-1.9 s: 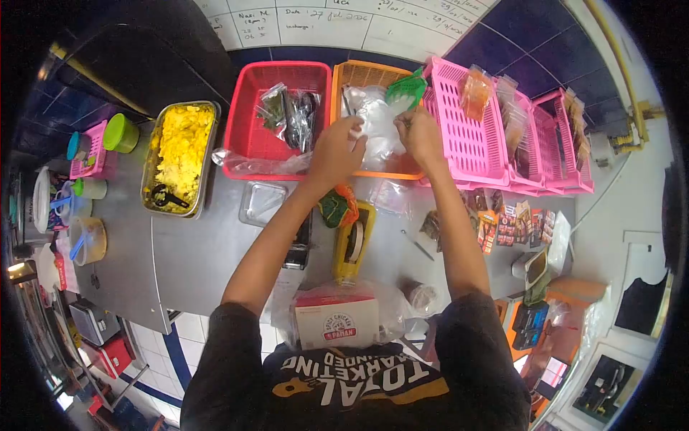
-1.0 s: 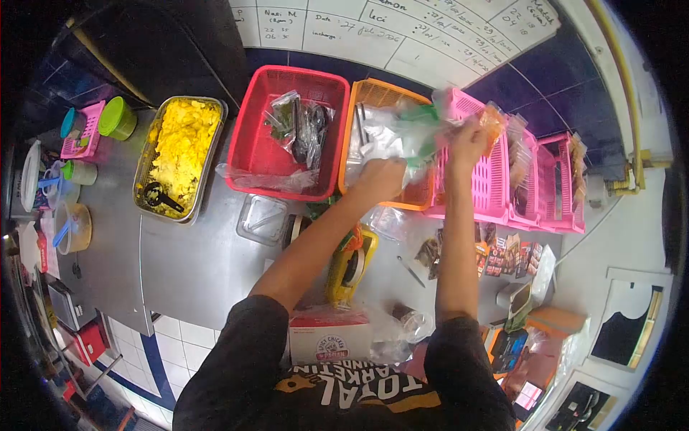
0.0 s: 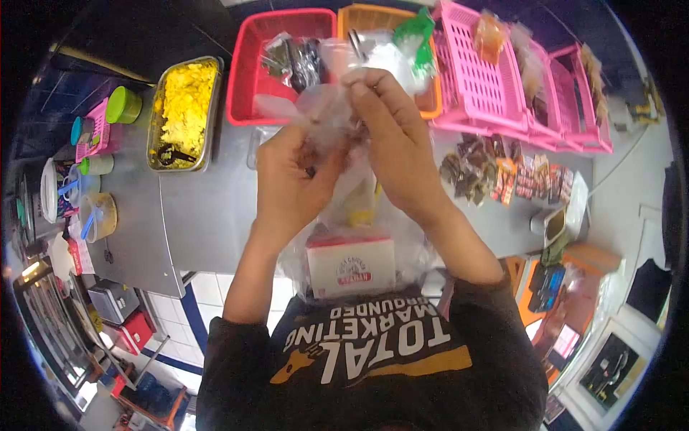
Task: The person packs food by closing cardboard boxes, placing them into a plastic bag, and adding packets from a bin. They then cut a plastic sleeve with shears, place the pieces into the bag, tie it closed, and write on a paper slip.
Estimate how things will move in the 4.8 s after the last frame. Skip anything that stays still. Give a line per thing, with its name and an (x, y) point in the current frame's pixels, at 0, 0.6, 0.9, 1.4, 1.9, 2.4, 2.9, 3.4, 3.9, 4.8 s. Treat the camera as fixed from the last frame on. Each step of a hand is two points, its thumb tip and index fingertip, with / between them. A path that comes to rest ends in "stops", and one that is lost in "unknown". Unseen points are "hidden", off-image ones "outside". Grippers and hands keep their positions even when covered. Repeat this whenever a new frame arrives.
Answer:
clear plastic bag: (355, 140) (406, 290) (401, 255) (372, 277) hidden hidden hidden hidden hidden hidden
long crumpled clear plastic wrapper: (307, 111) (401, 291) (394, 260) (366, 288) hidden hidden hidden hidden hidden hidden
black-handled scissors: (108, 254) (108, 254) (108, 254) (108, 254) (105, 252) (130, 274) (143, 268) (138, 268) (135, 265) (130, 264)
black straw in clear sleeve: (357, 45) (357, 45) (357, 45) (388, 23) outside (121, 120) (67, 193) (64, 210) (65, 210) (72, 223)
black straw in clear sleeve: (352, 46) (352, 46) (352, 46) (381, 24) outside (112, 123) (63, 196) (59, 213) (61, 213) (68, 226)
left hand: (339, 146)/(338, 121) (404, 282)/(409, 279) (407, 286)/(414, 278) (349, 315)/(360, 297) (104, 257)/(101, 254) (128, 272)/(130, 272) (146, 290)/(142, 292) (140, 288)/(136, 293) (138, 288)/(134, 291) (131, 284)/(130, 289)
right hand: (354, 91)/(339, 88) (412, 320)/(417, 310) (412, 259)/(412, 244) (346, 41)/(357, 36) outside (101, 101)/(107, 88) (50, 192)/(48, 167) (48, 211)/(43, 185) (49, 210)/(44, 185) (59, 226)/(53, 201)

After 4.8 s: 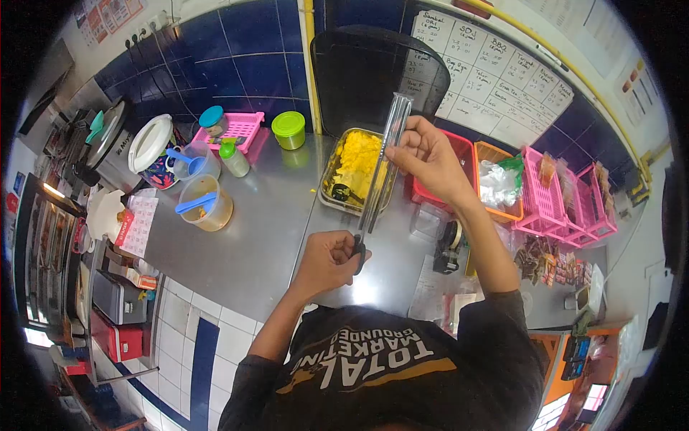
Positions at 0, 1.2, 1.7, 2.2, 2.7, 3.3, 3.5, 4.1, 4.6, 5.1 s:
black-handled scissors: (361, 241) (365, 239) (366, 236) (368, 232) (385, 238) (486, 210) (500, 204) (490, 189) (490, 176) (486, 180)
black straw in clear sleeve: (388, 164) (384, 196) (376, 214) (374, 225) (398, 228) (499, 221) (514, 217) (532, 217) (574, 232) (546, 242)
black straw in clear sleeve: (380, 162) (376, 192) (370, 210) (366, 224) (391, 224) (487, 207) (505, 202) hidden hidden hidden
left hand: (367, 256)/(356, 262) (374, 253)/(359, 258) (373, 250)/(360, 256) (371, 248)/(358, 255) (390, 250)/(380, 254) (493, 216)/(487, 220) (507, 211)/(500, 214) (500, 196)/(489, 198) (504, 183)/(495, 178) (522, 250)/(523, 249)
right hand: (390, 152)/(393, 133) (401, 149)/(395, 129) (397, 168)/(388, 150) (396, 180)/(385, 166) (415, 203)/(410, 181) (510, 200)/(512, 184) (518, 196)/(516, 184) (523, 192)/(521, 183) (576, 232)/(577, 224) (501, 294)/(508, 284)

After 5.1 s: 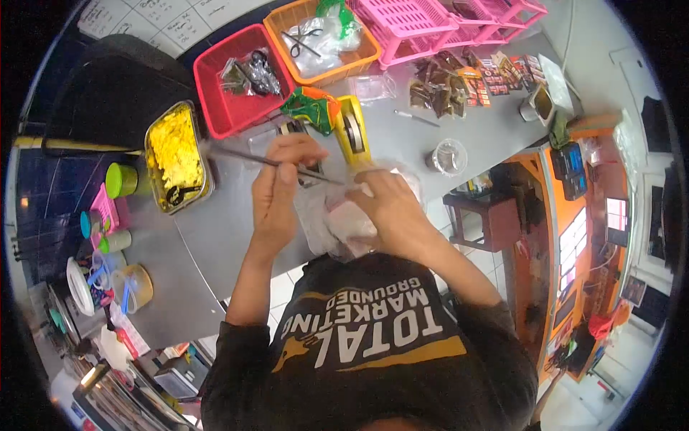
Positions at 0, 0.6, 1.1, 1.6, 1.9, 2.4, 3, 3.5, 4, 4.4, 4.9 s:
red and white food boxes in clear plastic bag: (361, 213) (387, 208) (365, 212) (379, 211) (385, 206) (391, 210) (382, 201) (380, 207) (383, 206) (387, 214) (381, 205)
black straw in clear sleeve: (274, 164) (410, 217) (380, 182) hidden hidden hidden hidden hidden hidden hidden hidden
left hand: (300, 163)/(317, 149) (399, 211)/(407, 199) (385, 196)/(374, 187) (393, 189)/(387, 187) (375, 216)/(349, 219) (382, 271)/(387, 261) (425, 237)/(425, 219) (433, 226)/(431, 224) (436, 246)/(431, 233) (359, 250)/(359, 240) (439, 255)/(451, 242)
right hand: (361, 205)/(361, 188) (452, 156)/(447, 150) (443, 161)/(430, 157) (471, 223)/(460, 200) (483, 202)/(475, 192) (479, 221)/(474, 206) (422, 240)/(431, 212) (478, 228)/(475, 216) (486, 223)/(484, 212) (468, 226)/(470, 217) (414, 231)/(422, 209)

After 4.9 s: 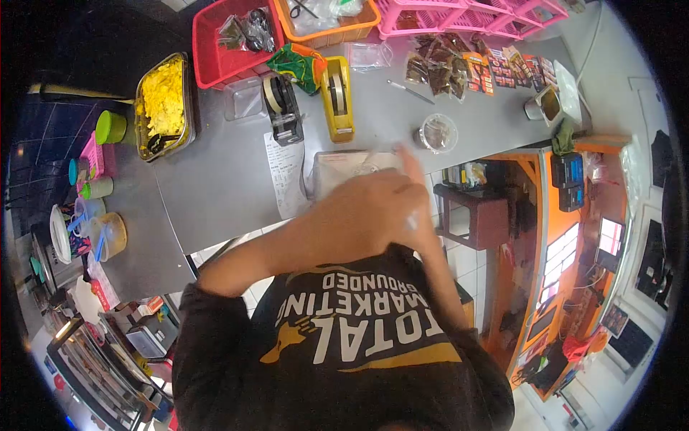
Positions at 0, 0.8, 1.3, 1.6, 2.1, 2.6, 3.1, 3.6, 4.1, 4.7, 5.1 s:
red and white food boxes in clear plastic bag: (357, 172) (348, 183) (352, 184) (354, 204) (399, 268) (369, 236) (364, 188) (341, 177) (353, 176) stops
left hand: (400, 223)/(416, 209) (380, 189)/(381, 159) (343, 194)/(340, 156) (333, 180)/(347, 171) (344, 277)/(348, 220) (326, 130)/(371, 145) (249, 100)/(248, 98) (238, 95)/(237, 92) (333, 171)/(331, 166) (355, 185)/(354, 173) (357, 185)/(355, 177)
right hand: (380, 196)/(392, 173) (360, 202)/(376, 158) (366, 173)/(371, 159) (422, 176)/(406, 193) (574, 202)/(555, 152) (524, 165)/(486, 219) (393, 171)/(392, 186) (352, 166)/(352, 175) (345, 161)/(339, 149) (350, 167)/(346, 158) (367, 180)/(364, 175)

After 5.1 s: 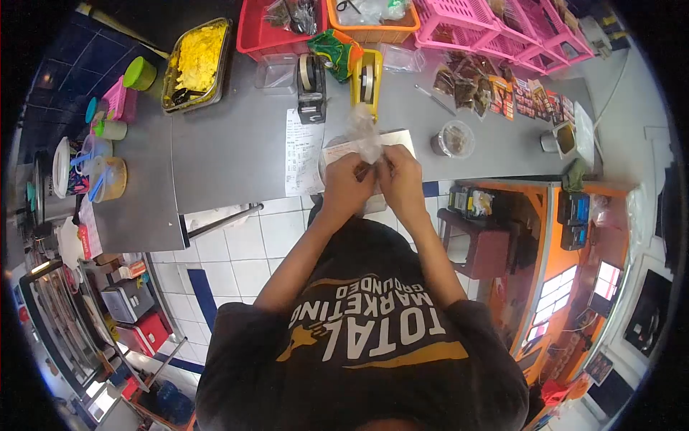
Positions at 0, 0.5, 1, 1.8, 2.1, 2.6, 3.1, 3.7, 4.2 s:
red and white food boxes in clear plastic bag: (368, 162) (369, 160) (368, 159) (371, 158) (371, 158) (369, 153) (390, 161) (204, 172) (191, 160)
silver pen: (435, 99) (435, 99) (435, 99) (435, 99) (435, 99) hidden hidden (423, 88) (453, 57)
left hand: (371, 167)/(370, 160) (379, 179)/(379, 172) (379, 172)/(377, 168) (384, 177)/(385, 171) (387, 175)/(381, 173) (373, 178)/(372, 180) (323, 190)/(319, 154) (183, 178)/(181, 178) (287, 176)/(283, 158)
right hand: (382, 161)/(380, 156) (387, 167)/(389, 160) (394, 166)/(389, 161) (393, 169)/(390, 164) (396, 174)/(394, 170) (383, 175)/(392, 159) (362, 190)/(363, 171) (425, 93)/(424, 91) (442, 64)/(450, 67)

